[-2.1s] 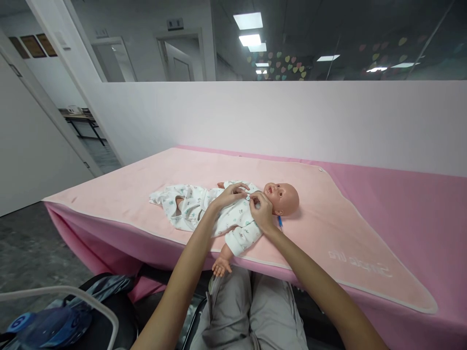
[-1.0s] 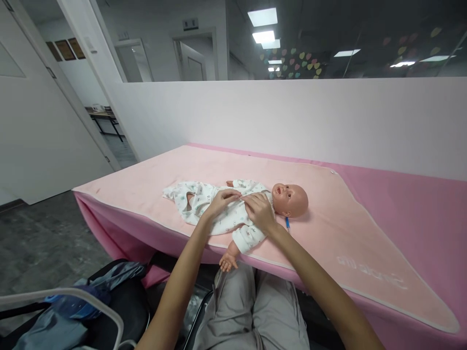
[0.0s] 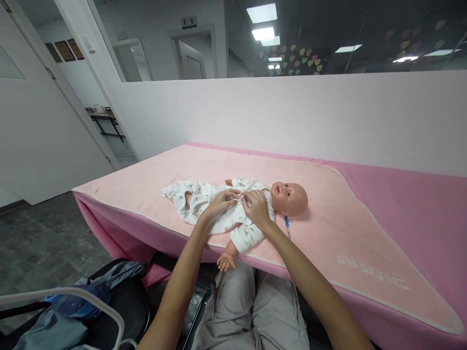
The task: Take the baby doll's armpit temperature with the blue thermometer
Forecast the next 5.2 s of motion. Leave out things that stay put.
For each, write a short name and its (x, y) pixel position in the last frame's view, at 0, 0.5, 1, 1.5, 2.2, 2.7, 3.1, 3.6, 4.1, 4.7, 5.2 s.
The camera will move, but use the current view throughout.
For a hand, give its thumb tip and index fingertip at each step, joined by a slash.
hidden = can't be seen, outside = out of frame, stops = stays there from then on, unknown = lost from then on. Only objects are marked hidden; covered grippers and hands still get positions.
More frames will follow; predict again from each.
left hand: (237, 202)/(241, 201) (237, 201)/(242, 198) (230, 195)/(236, 194) (224, 210)/(229, 205) (235, 183)/(238, 181) (239, 189)/(242, 188) (238, 188)/(241, 188) (237, 189)/(241, 187) (238, 181)/(242, 181) (255, 192)/(258, 194) (256, 191)/(258, 193)
right hand: (245, 198)/(240, 197) (241, 202)/(238, 197) (241, 200)/(237, 198) (229, 208)/(224, 206) (307, 243)/(305, 245) (290, 210)/(292, 225) (326, 193)/(308, 214) (281, 227)/(277, 228) (282, 215)/(270, 209) (256, 197)/(249, 189) (258, 195)/(251, 187)

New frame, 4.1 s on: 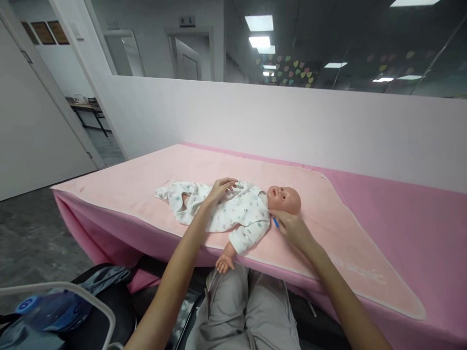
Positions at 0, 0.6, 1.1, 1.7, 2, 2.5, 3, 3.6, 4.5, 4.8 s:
left hand: (237, 184)/(241, 184) (253, 195)/(255, 197) (254, 194)/(256, 196) (254, 192)/(256, 194) (246, 192)/(248, 197) (240, 203)/(241, 202) (240, 200)/(242, 200) (238, 203)/(236, 203) (226, 204)/(226, 205) (225, 205)/(225, 206)
right hand: (278, 217)/(267, 212) (254, 199)/(248, 192) (256, 198)/(250, 190) (258, 196)/(253, 189) (260, 198)/(254, 192) (244, 205)/(238, 203) (242, 202)/(239, 201) (245, 203)/(241, 201) stops

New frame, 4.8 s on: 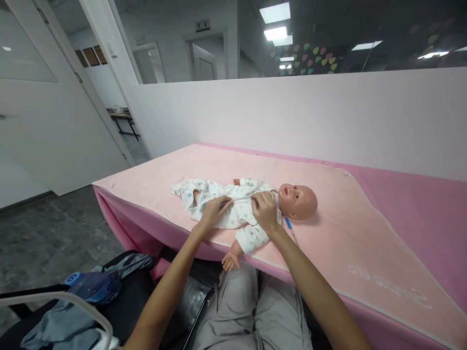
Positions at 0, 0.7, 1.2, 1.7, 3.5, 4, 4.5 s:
blue-tipped thermometer: (291, 229) (291, 229) (291, 229) (304, 234) hidden hidden hidden
left hand: (233, 202)/(233, 203) (232, 202)/(228, 205) (253, 173)/(254, 182) (265, 195)/(267, 196) (255, 185)/(254, 185) (256, 184)/(255, 186) (255, 179)/(252, 184)
right hand: (255, 198)/(250, 199) (253, 200)/(249, 201) (291, 236)/(296, 230) (320, 240)/(319, 239) unknown

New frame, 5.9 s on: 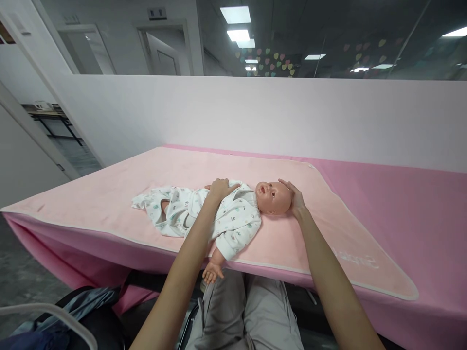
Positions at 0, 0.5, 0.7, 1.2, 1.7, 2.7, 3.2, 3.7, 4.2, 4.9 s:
blue-tipped thermometer: hidden hidden hidden hidden (249, 172) (281, 233) stops
left hand: (239, 184)/(228, 187) (239, 184)/(228, 185) (238, 184)/(228, 186) (237, 184)/(229, 186) (229, 174)/(231, 171) (238, 195)/(249, 191) (240, 195)/(246, 187) (240, 194)/(242, 182) (240, 195)/(242, 179) (241, 195)/(242, 183)
right hand: (287, 181)/(279, 180) (272, 189)/(269, 188) (245, 200)/(242, 205) (244, 194)/(237, 194) (272, 172)/(267, 167) (282, 247)/(280, 240) (249, 200)/(246, 195) (244, 197)/(240, 191) (243, 198)/(238, 198) (242, 200)/(237, 198)

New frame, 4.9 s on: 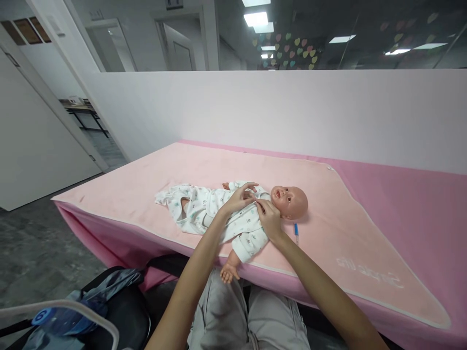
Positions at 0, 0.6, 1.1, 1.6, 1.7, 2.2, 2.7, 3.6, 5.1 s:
left hand: (257, 199)/(258, 186) (253, 206)/(257, 192) (256, 205)/(257, 192) (253, 200)/(255, 203) (249, 202)/(252, 203) (242, 212)/(244, 207) (242, 213)/(243, 210) (239, 211)/(240, 210) (224, 218)/(228, 213)
right hand: (258, 204)/(253, 201) (259, 205)/(253, 201) (262, 203)/(255, 200) (260, 206)/(254, 201) (261, 205)/(255, 201) (246, 209)/(241, 207) (245, 209)/(244, 210) (243, 208)/(241, 208) (227, 214)/(228, 215)

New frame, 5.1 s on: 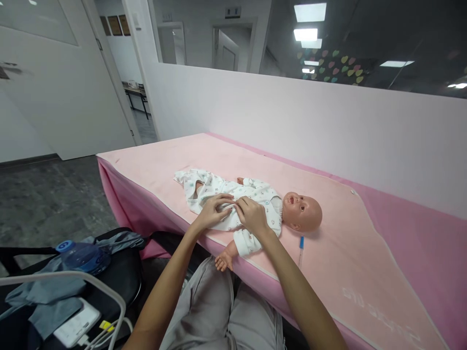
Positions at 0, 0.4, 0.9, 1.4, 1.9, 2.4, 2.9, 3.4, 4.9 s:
left hand: (232, 208)/(237, 204) (232, 209)/(237, 206) (231, 206)/(236, 206) (231, 206)/(235, 207) (232, 206)/(235, 206) (232, 205)/(234, 206) (227, 209)/(235, 200) (247, 187)/(253, 184) (245, 186)/(250, 185)
right hand: (236, 205)/(237, 206) (236, 206)/(237, 208) (237, 204)/(238, 206) (238, 205)/(239, 207) (239, 204)/(239, 206) (239, 204)/(238, 204) (269, 223)/(267, 215) (318, 265)/(317, 258) unknown

